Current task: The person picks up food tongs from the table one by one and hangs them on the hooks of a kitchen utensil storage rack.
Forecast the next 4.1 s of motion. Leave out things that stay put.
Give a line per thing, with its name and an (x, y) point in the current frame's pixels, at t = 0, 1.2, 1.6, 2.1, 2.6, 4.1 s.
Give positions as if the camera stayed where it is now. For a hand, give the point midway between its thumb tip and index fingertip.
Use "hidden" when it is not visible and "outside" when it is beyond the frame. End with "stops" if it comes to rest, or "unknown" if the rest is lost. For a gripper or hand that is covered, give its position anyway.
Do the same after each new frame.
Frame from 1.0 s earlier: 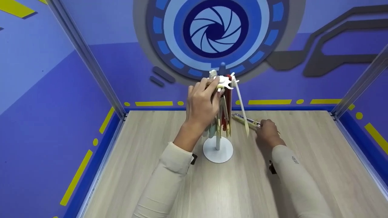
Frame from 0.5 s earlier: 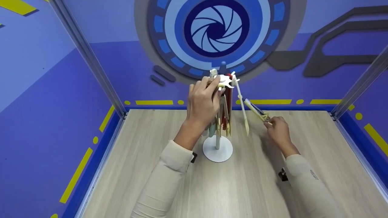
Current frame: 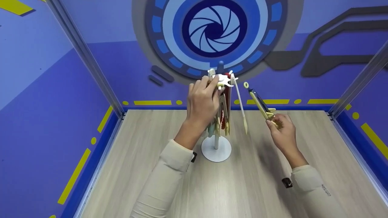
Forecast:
yellow and steel food tongs: (261, 105) (255, 108) (252, 108) (248, 110) (242, 110) (231, 108)
right hand: (271, 124) (264, 130) (261, 130) (254, 130) (245, 128) (230, 123)

